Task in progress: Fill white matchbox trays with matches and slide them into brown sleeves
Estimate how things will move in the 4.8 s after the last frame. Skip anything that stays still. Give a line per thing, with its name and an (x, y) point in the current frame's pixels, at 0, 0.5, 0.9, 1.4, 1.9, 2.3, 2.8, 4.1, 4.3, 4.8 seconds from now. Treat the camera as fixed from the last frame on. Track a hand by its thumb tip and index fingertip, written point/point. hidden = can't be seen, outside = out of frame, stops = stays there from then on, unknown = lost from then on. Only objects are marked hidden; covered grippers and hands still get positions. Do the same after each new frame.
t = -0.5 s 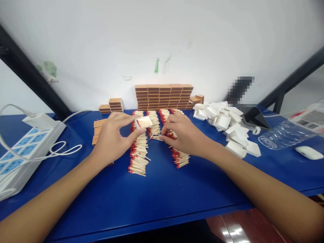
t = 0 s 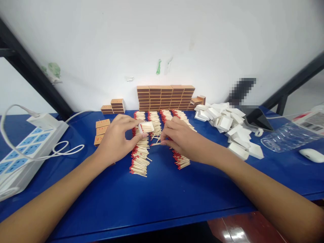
white matchbox tray: (146, 128) (154, 135) (145, 125) (144, 125) (152, 135) (154, 135) (154, 137) (154, 136) (152, 130) (145, 123)
left hand: (148, 133)/(146, 123) (157, 144)/(156, 130) (148, 132)/(145, 121) (149, 130)/(144, 119) (153, 142)/(154, 129) (155, 144)/(156, 131) (157, 146)/(158, 133) (157, 144)/(157, 131) (153, 137)/(152, 125) (148, 129)/(143, 119)
right hand: (161, 140)/(163, 143) (160, 131)/(161, 135) (162, 128)/(162, 131) (162, 139)/(163, 141) (162, 133)/(163, 137) (161, 135)/(163, 139) (157, 134)/(159, 138) (159, 133)/(162, 135) (163, 127)/(163, 131) (157, 137)/(156, 139)

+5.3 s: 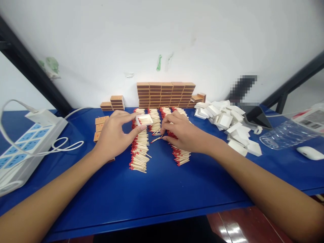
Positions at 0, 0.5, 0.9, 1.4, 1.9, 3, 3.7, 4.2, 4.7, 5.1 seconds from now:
white matchbox tray: (145, 120) (144, 121) (149, 128) (153, 132) (148, 124) (148, 125) (153, 131) (146, 121) stops
red-tipped match: (156, 139) (154, 140) (153, 128) hidden hidden hidden hidden hidden hidden hidden
left hand: (147, 125)/(142, 116) (147, 126)/(143, 116) (151, 135)/(150, 124) (154, 139)/(155, 128) (149, 130)/(146, 119) (149, 131)/(147, 120) (154, 138)/(154, 126) (148, 126)/(144, 120) stops
right hand: (164, 138)/(163, 136) (157, 138)/(159, 141) (159, 128)/(161, 132) (159, 128)/(159, 130) (166, 138)/(163, 139) (161, 138)/(162, 139) (158, 129)/(159, 132) (162, 133)/(162, 133) (160, 134)/(161, 135) (159, 138)/(160, 138)

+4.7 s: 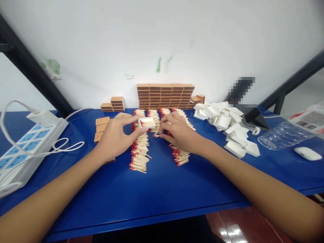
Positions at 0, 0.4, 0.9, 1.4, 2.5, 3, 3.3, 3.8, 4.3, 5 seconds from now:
white matchbox tray: (147, 123) (147, 123) (146, 124) (153, 132) (147, 125) (153, 133) (148, 123) (145, 122) (144, 121) (153, 131)
left hand: (149, 128)/(145, 121) (148, 129)/(145, 120) (148, 130)/(144, 120) (154, 139)/(155, 127) (148, 131)/(145, 121) (155, 140)/(156, 130) (149, 130)/(146, 121) (147, 127)/(143, 120) (147, 126)/(143, 116) (155, 139)/(154, 127)
right hand: (160, 134)/(160, 135) (158, 138)/(160, 139) (161, 138)/(162, 140) (157, 130)/(159, 132) (161, 137)/(162, 139) (158, 131)/(159, 134) (162, 125)/(160, 128) (160, 134)/(162, 136) (154, 134)/(154, 134) (157, 127)/(158, 130)

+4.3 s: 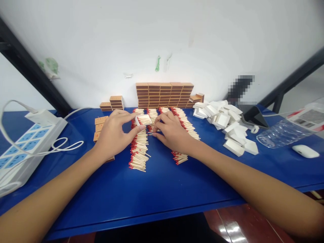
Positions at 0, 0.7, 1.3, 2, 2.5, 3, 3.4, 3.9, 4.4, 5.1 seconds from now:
white matchbox tray: (143, 120) (152, 130) (144, 120) (145, 125) (150, 125) (144, 119) (144, 121) (152, 131) (152, 129) (144, 117)
left hand: (146, 126)/(142, 116) (154, 138)/(153, 126) (146, 125)/(142, 118) (145, 131)/(145, 120) (151, 132)/(149, 121) (146, 124)/(143, 116) (146, 126)/(142, 118) (154, 138)/(153, 126) (154, 137)/(153, 123) (145, 123)/(143, 113)
right hand: (153, 133)/(154, 133) (156, 126)/(157, 129) (158, 132)/(157, 132) (159, 127)/(161, 129) (159, 122)/(159, 124) (157, 132)/(157, 133) (157, 134)/(159, 137) (156, 126)/(157, 130) (155, 125)/(156, 128) (158, 132)/(158, 133)

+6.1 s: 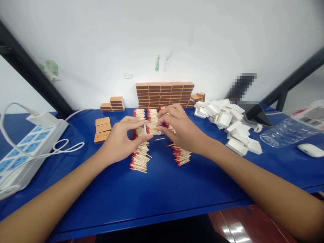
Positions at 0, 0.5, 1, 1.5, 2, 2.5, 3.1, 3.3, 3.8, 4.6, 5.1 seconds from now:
white matchbox tray: (151, 129) (149, 125) (146, 121) (145, 124) (145, 124) (154, 131) (145, 120) (144, 122) (154, 132) (153, 129) (155, 133)
left hand: (154, 136)/(152, 123) (151, 130)/(148, 120) (149, 125)/(145, 119) (149, 128)/(144, 118) (148, 129)/(144, 119) (157, 138)/(155, 125) (146, 125)/(143, 116) (147, 125)/(143, 117) (156, 139)/(155, 127) (155, 136)/(155, 124) (156, 141)/(158, 130)
right hand: (159, 127)/(159, 130) (160, 124)/(160, 127) (160, 139)/(162, 140) (159, 139)/(160, 141) (159, 135)/(161, 137) (158, 126)/(159, 128) (159, 135)/(160, 135) (161, 131)/(162, 134) (157, 128)/(159, 130) (154, 129)/(153, 125) (155, 131)/(156, 133)

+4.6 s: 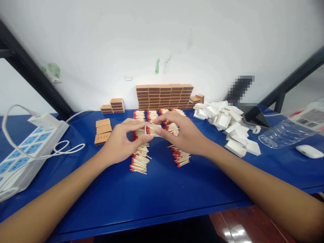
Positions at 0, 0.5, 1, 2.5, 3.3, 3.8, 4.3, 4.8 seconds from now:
white matchbox tray: (153, 130) (155, 134) (156, 133) (158, 119) (156, 125) (156, 130) hidden hidden
brown matchbox sleeve: (102, 138) (102, 138) (102, 138) (103, 137) (138, 131) (141, 130) (149, 130) (121, 136)
left hand: (155, 137)/(155, 125) (156, 142)/(158, 131) (155, 139)/(156, 127) (102, 142)/(100, 133) (139, 138)/(137, 128) (142, 136)/(138, 124) (150, 143)/(145, 125) (120, 143)/(122, 127)
right hand: (154, 130)/(153, 126) (155, 132)/(156, 134) (157, 129)/(156, 129) (160, 127)/(162, 118) (158, 134)/(162, 124) (159, 138)/(160, 127) (153, 138)/(151, 123) (159, 126)/(155, 116)

